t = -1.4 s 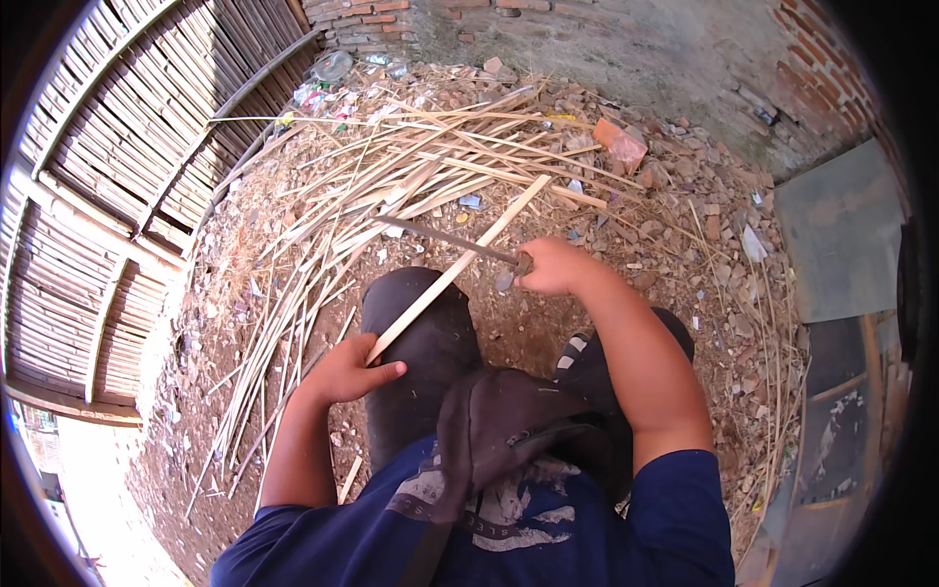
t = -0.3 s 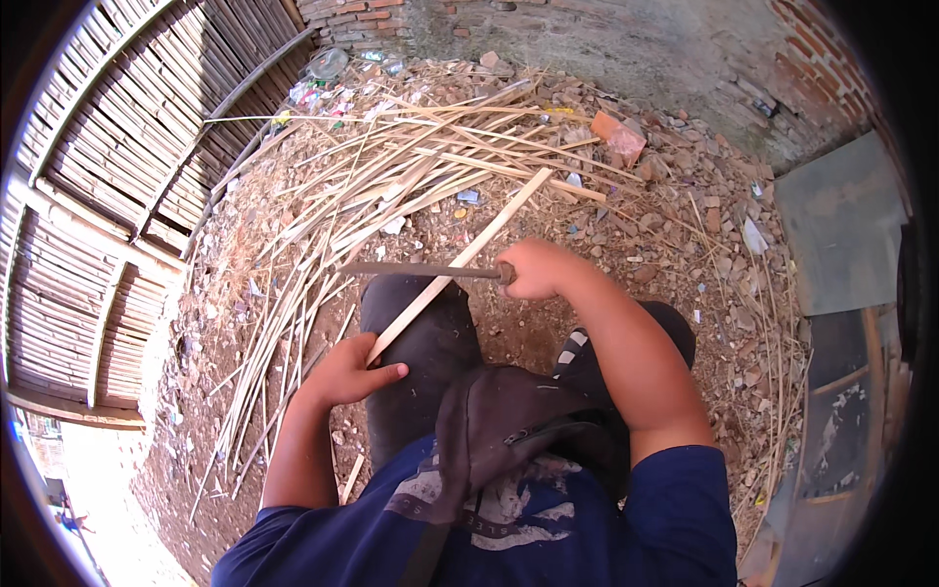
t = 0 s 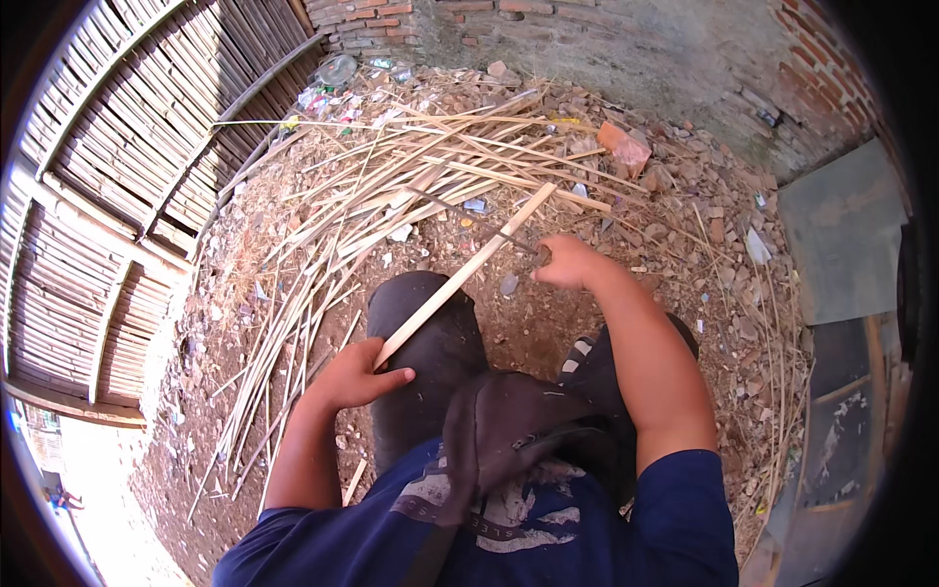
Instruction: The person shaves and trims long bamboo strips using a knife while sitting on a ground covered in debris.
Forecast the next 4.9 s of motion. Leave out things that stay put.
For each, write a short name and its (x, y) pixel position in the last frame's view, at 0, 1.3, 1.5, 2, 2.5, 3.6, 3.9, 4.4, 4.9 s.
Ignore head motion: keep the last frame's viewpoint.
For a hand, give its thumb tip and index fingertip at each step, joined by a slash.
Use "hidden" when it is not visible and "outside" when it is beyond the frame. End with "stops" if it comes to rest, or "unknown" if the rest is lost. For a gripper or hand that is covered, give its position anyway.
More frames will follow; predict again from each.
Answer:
long dark-bladed knife: (480, 225) (516, 191) (442, 279) (446, 273) (444, 271) (444, 274) (480, 219) (472, 226) (466, 224)
left hand: (412, 376)/(379, 371) (414, 376)/(376, 369) (414, 378)/(378, 370) (415, 377)/(377, 369) (414, 377)/(375, 371) (414, 379)/(376, 369) (409, 377)/(378, 369) (402, 371)/(380, 368) (397, 355)/(391, 363)
right hand: (534, 280)/(538, 263) (546, 262)/(554, 251) (521, 297)/(525, 279) (521, 297)/(521, 279) (522, 297)/(523, 278) (525, 295)/(524, 284) (530, 279)/(535, 264) (524, 281)/(530, 267) (518, 282)/(528, 266)

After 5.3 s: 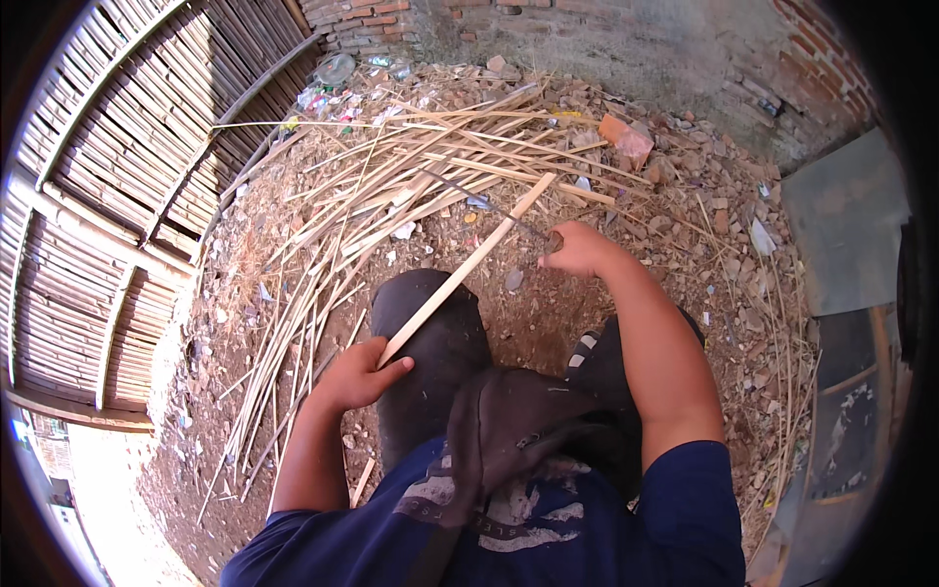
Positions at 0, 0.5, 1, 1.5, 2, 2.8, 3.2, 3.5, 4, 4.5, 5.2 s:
long dark-bladed knife: (493, 207) (501, 189) (482, 207) (470, 221) (479, 224) (457, 253) (440, 283) (474, 236) (476, 224) (478, 234) (444, 248)
right hand: (536, 268)/(544, 252) (537, 260)/(548, 250) (527, 269)/(538, 257) (526, 278)/(534, 262) (534, 272)/(542, 260) (524, 293)/(530, 277) (517, 306)/(517, 287) (537, 282)/(540, 270) (535, 279)/(536, 265) (534, 292)/(540, 279) (528, 282)/(525, 263)

